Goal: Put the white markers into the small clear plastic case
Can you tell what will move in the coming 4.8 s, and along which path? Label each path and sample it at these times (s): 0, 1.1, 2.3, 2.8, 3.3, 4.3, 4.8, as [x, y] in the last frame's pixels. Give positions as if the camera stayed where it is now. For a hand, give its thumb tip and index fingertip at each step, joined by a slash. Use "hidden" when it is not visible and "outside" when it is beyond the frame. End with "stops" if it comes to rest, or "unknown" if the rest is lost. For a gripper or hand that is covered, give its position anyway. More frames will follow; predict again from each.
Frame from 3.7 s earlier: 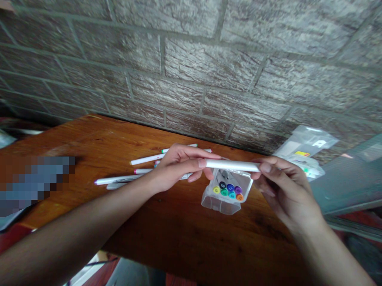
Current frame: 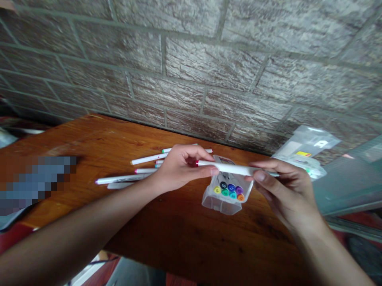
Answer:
left hand: [219, 173]/[216, 167] [219, 171]/[216, 165] [216, 169]/[213, 166] [215, 167]/[215, 165] [211, 163]/[219, 159] [209, 162]/[222, 157] [206, 163]/[222, 157]
right hand: [252, 173]/[251, 165] [253, 172]/[252, 165] [250, 172]/[250, 167] [252, 171]/[251, 166] [257, 169]/[256, 163] [263, 165]/[258, 164] [263, 164]/[259, 166]

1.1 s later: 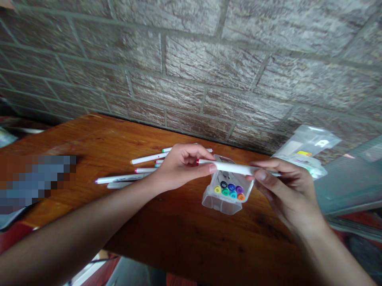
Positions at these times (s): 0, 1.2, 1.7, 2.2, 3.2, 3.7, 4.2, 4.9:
left hand: [219, 170]/[216, 165] [217, 168]/[213, 165] [216, 167]/[216, 164] [211, 163]/[219, 159] [209, 162]/[222, 156] [206, 163]/[222, 156] [211, 163]/[222, 155] [217, 166]/[217, 160]
right hand: [253, 171]/[253, 164] [251, 172]/[251, 166] [252, 170]/[251, 166] [258, 168]/[256, 163] [264, 164]/[258, 163] [264, 163]/[260, 165] [269, 159]/[262, 174] [252, 171]/[251, 166]

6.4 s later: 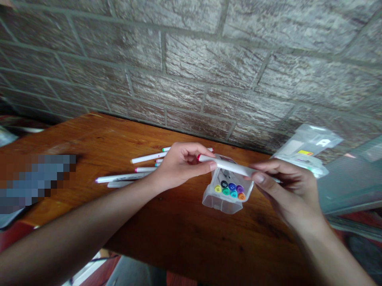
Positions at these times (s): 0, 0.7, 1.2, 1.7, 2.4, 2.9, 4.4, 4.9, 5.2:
left hand: [220, 167]/[217, 161] [217, 165]/[218, 160] [216, 165]/[218, 160] [217, 162]/[222, 160] [214, 166]/[226, 159] [212, 166]/[226, 160] [217, 162]/[219, 161] [220, 174]/[215, 167] [221, 172]/[215, 168]
right hand: [248, 174]/[252, 168] [251, 173]/[253, 167] [252, 173]/[253, 168] [263, 166]/[259, 163] [268, 161]/[264, 167] [269, 161]/[265, 170] [261, 169]/[259, 164] [255, 172]/[253, 167] [256, 172]/[254, 168]

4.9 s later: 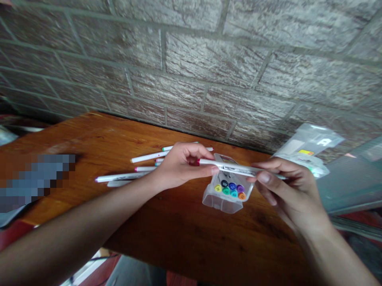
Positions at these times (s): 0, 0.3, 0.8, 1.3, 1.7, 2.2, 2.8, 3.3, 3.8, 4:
right hand: [256, 172]/[254, 167] [257, 171]/[255, 167] [256, 173]/[253, 168] [254, 175]/[252, 170] [254, 175]/[252, 171] [253, 175]/[251, 171] [256, 171]/[254, 167] [255, 170]/[253, 167] [262, 166]/[259, 164] [264, 165]/[262, 165]

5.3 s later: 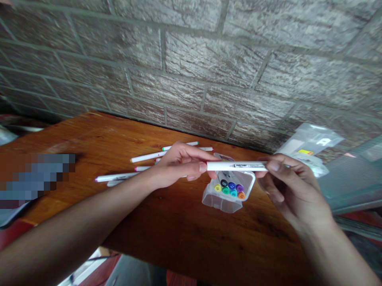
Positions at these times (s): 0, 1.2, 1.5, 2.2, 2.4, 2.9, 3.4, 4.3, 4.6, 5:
left hand: [212, 168]/[223, 161] [214, 163]/[221, 156] [212, 158]/[217, 152] [210, 156]/[216, 151] stops
right hand: [267, 159]/[263, 170] [265, 162]/[262, 163] [260, 166]/[259, 158] [260, 167]/[260, 159] stops

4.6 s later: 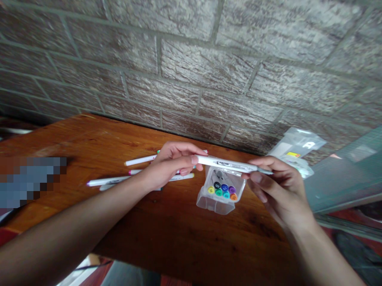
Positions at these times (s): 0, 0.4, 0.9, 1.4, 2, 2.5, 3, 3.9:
white marker with red cap: [229, 164] [228, 165] [228, 164] [228, 164] [228, 163] [228, 163] [227, 163] [243, 97]
left hand: [203, 161]/[208, 156] [203, 160]/[207, 156] [203, 160]/[207, 155] [202, 159]/[208, 154] [202, 159]/[208, 154] [202, 159]/[207, 154] [202, 158]/[207, 153] [222, 86]/[224, 90]
right hand: [249, 172]/[249, 164] [250, 172]/[249, 164] [249, 171]/[248, 163] [250, 172]/[250, 163] [249, 172]/[250, 162] [249, 171]/[249, 162] [249, 170]/[248, 162] [299, 100]/[313, 63]

